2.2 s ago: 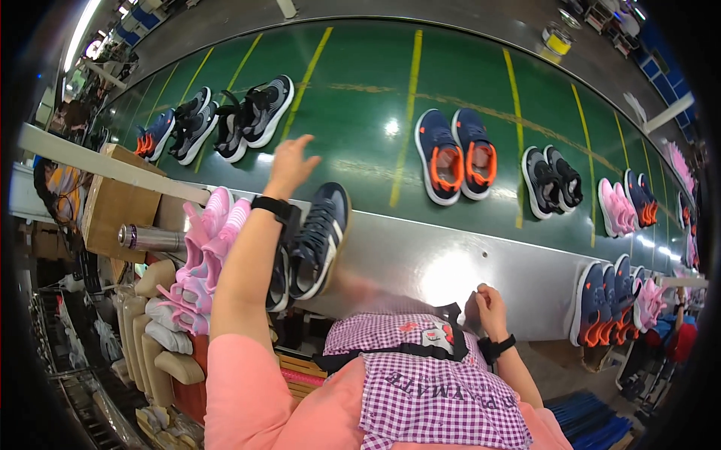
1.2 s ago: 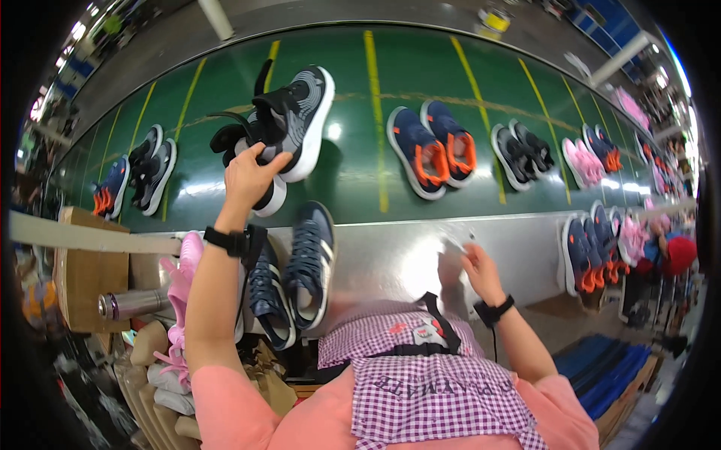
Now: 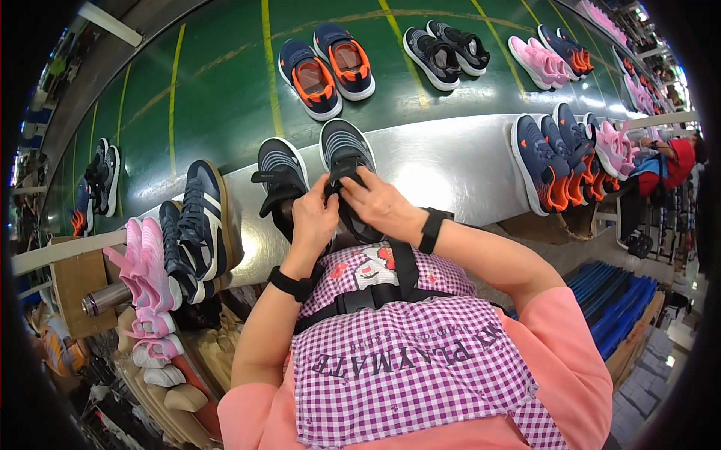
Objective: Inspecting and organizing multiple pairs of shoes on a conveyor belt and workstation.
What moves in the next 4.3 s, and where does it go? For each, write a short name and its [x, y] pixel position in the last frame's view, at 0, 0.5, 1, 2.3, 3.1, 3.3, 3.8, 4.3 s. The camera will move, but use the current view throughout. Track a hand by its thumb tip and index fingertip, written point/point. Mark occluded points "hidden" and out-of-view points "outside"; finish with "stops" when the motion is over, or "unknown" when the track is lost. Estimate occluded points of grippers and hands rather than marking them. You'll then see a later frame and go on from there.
black and grey strap sneaker (left foot): [283, 183] [283, 183] [283, 183] [283, 183] [291, 196] [289, 196] [289, 188] [282, 197]
black and grey strap sneaker (right foot): [349, 169] [349, 167] [350, 167] [345, 177] [382, 149] stops
left hand: [333, 195]/[328, 177] [359, 199]/[368, 183] [366, 202]/[373, 186] [352, 207]/[355, 188] [283, 212]/[272, 199] [281, 219]/[275, 199] [296, 211]/[303, 193] [270, 210]/[253, 194]
right hand: [359, 204]/[346, 186] [378, 208]/[382, 177] [384, 153]/[388, 168] [374, 179]/[380, 182] [349, 198]/[347, 170] [315, 202]/[312, 179] [331, 198]/[326, 178] [304, 232]/[304, 222]

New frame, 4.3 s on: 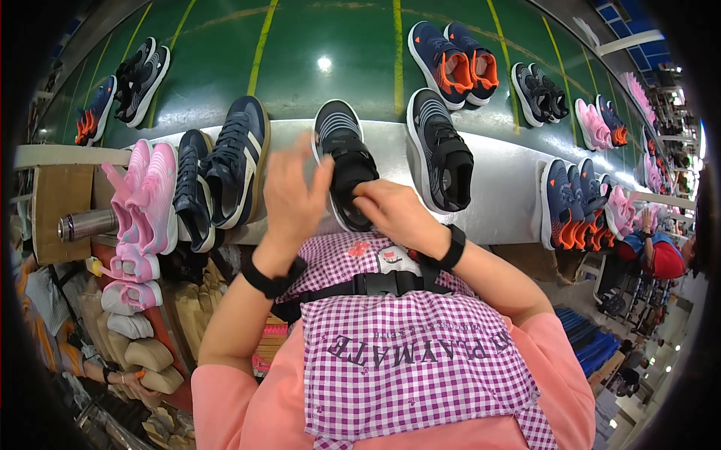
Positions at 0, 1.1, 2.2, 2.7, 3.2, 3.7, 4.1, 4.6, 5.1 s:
black and grey strap sneaker (left foot): [346, 161] [363, 156] [380, 158] [371, 145] [371, 33] [397, 45] stops
black and grey strap sneaker (right foot): [439, 150] [439, 150] [439, 150] [404, 157] [405, 43] [436, 46] stops
navy and orange sneaker (left foot): [554, 204] [554, 204] [554, 204] [554, 204] [554, 204] [554, 204] [541, 194] [391, 154] [392, 163]
left hand: [338, 170]/[328, 147] [358, 156]/[356, 176] [387, 213]/[396, 171] [400, 228]/[401, 192] [365, 68]/[366, 42] [358, 204]/[365, 185] [394, 191]/[399, 178] [410, 171]/[413, 140] [402, 168]/[408, 156]
right hand: [359, 203]/[360, 193] [364, 206]/[380, 211] [486, 153]/[478, 145] [434, 163]/[411, 158] [431, 182]/[419, 187] [535, 218]/[541, 212] [530, 236]/[537, 232] [404, 217]/[410, 219] [425, 171]/[423, 155]

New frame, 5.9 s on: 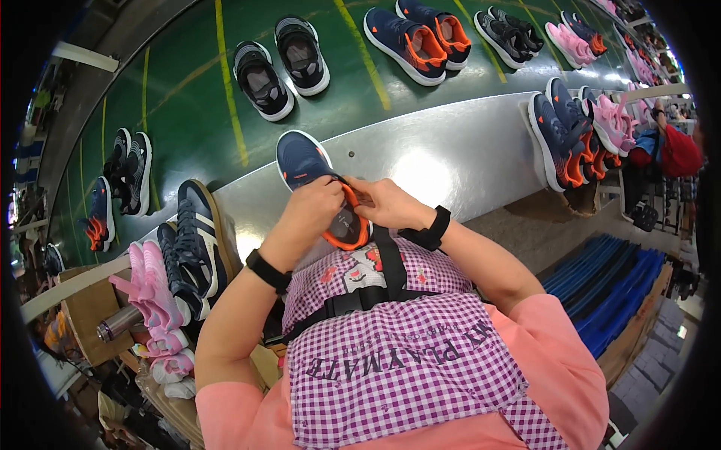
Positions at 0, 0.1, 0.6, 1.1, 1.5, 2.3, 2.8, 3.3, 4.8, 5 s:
navy and orange sneaker (left foot): [318, 183] [316, 184] [315, 182] [322, 179] [329, 175] [342, 177] [304, 181] [293, 169] stops
navy and orange sneaker (right foot): [553, 142] [553, 142] [553, 142] [553, 142] [553, 142] [553, 142] [490, 146] [349, 158] [355, 171] [356, 173]
left hand: [334, 207]/[340, 198] [339, 211]/[344, 202] [271, 189]/[263, 177] [310, 183]/[316, 196] [323, 186]/[328, 201] [334, 197]/[319, 157] [288, 201]/[287, 165] [365, 184]/[366, 152] [363, 194]/[371, 170] [363, 193]/[373, 173]
right hand: [357, 206]/[346, 185] [360, 208]/[348, 180] [335, 228]/[342, 216] [343, 224]/[356, 222] [345, 216]/[362, 217] [526, 156]/[532, 141] [476, 180]/[481, 182] [374, 211]/[375, 206] [368, 133]/[374, 144] [337, 126]/[352, 136]

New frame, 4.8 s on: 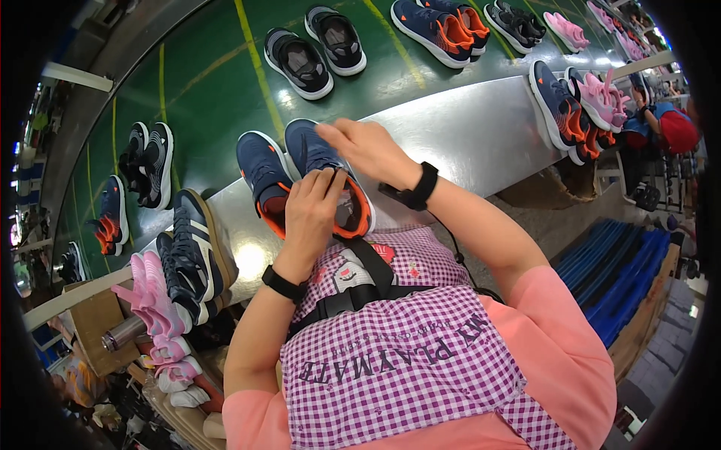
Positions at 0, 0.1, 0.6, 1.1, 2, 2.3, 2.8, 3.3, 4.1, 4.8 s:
navy and orange sneaker (left foot): [266, 180] [266, 180] [266, 180] [266, 180] [274, 182] [265, 183] [227, 91] stops
navy and orange sneaker (right foot): [327, 174] [329, 176] [323, 179] [323, 179] [326, 172] [313, 170] [263, 73] stops
black and grey strap sneaker (left foot): [134, 156] [134, 156] [134, 156] [134, 156] [134, 156] [134, 156] [134, 156] [144, 138] [239, 202] [239, 209]
black and grey strap sneaker (right foot): [155, 165] [155, 165] [155, 165] [155, 165] [155, 165] [155, 165] [155, 165] [176, 134] [289, 184] [304, 188]
left hand: [332, 196]/[338, 172] [334, 195]/[341, 174] [335, 196]/[341, 181] [335, 195]/[340, 181] [315, 243]/[323, 208] [328, 242]/[308, 220] [202, 154]/[192, 135] [179, 172]/[165, 160] [314, 251]/[296, 235] [290, 211]/[291, 194]
right hand: [329, 136]/[340, 146] [299, 133]/[318, 141] [348, 158]/[356, 176] [348, 171]/[362, 191] [341, 191]/[346, 184] [319, 189]/[330, 184] [377, 196]/[379, 189] [366, 233]/[366, 224] [309, 198]/[317, 163] [333, 207]/[334, 174]

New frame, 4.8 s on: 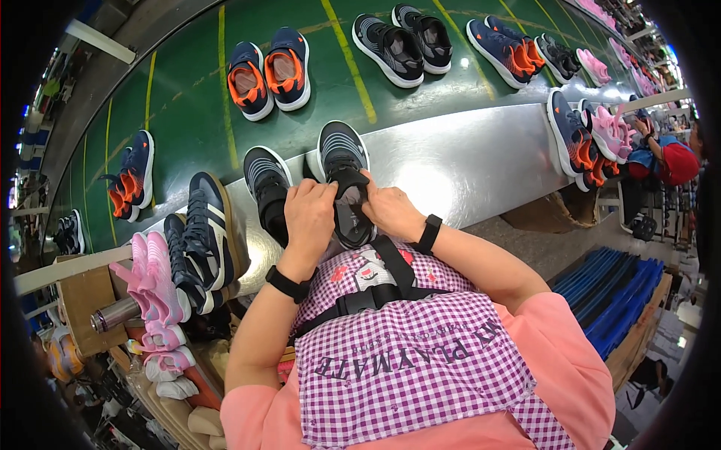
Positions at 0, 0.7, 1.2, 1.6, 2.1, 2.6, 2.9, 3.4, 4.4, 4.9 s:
black and grey strap sneaker (left foot): [269, 191] [269, 191] [269, 191] [269, 191] [269, 191] [269, 191] [269, 191] [271, 187] [276, 180] [299, 189]
black and grey strap sneaker (right foot): [346, 180] [334, 180] [332, 177] [331, 179] [336, 180] [340, 179] [332, 175] [334, 186] [361, 158] [361, 158]
left hand: [327, 202]/[332, 184] [338, 210]/[344, 188] [342, 216]/[343, 192] [346, 214]/[352, 196] [346, 210]/[350, 198] [348, 208]/[355, 195] [347, 204]/[356, 187] [310, 224]/[306, 200] [307, 216]/[305, 211] [286, 201]/[295, 225]
right hand: [366, 204]/[370, 172] [364, 201]/[353, 173] [364, 210]/[357, 177] [342, 159]/[351, 170] [365, 183]/[372, 196] [361, 192]/[368, 201] [357, 196]/[366, 206] [359, 208]/[366, 178] [304, 253]/[302, 244] [316, 243]/[324, 227]

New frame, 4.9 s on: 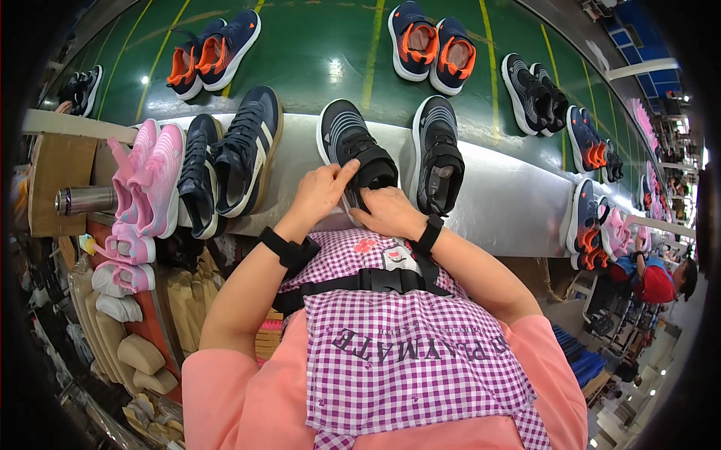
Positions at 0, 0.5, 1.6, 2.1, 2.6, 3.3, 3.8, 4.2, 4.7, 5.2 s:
black and grey strap sneaker (left foot): [355, 154] [358, 152] [374, 154] [376, 154] [360, 158] [344, 118] [336, 34] stops
black and grey strap sneaker (right foot): [437, 155] [437, 155] [437, 155] [437, 155] [437, 155] [392, 129] [383, 45] stops
navy and orange sneaker (left foot): [191, 62] [191, 62] [191, 62] [191, 62] [191, 62] [191, 62] [228, 37] [236, 38] [351, 143] [339, 165]
navy and orange sneaker (right foot): [228, 51] [228, 51] [228, 51] [228, 51] [228, 51] [228, 51] [267, 37] [275, 14] [419, 150] [422, 154]
left hand: [350, 159]/[338, 186] [354, 161]/[346, 183] [373, 145]/[363, 164] [374, 165]/[363, 186] [334, 171]/[325, 175] [382, 193]/[370, 170] [252, 85]/[246, 62] [280, 51]/[256, 41] [381, 217]/[372, 198] [398, 209]/[386, 201]
right hand: [356, 212]/[367, 200] [353, 201]/[367, 202] [369, 197]/[382, 205] [370, 199]/[378, 208] [372, 197]/[372, 188] [435, 171]/[421, 168] [443, 214]/[455, 192] [432, 214]/[452, 188] [417, 164]/[408, 181] [414, 165]/[417, 190]

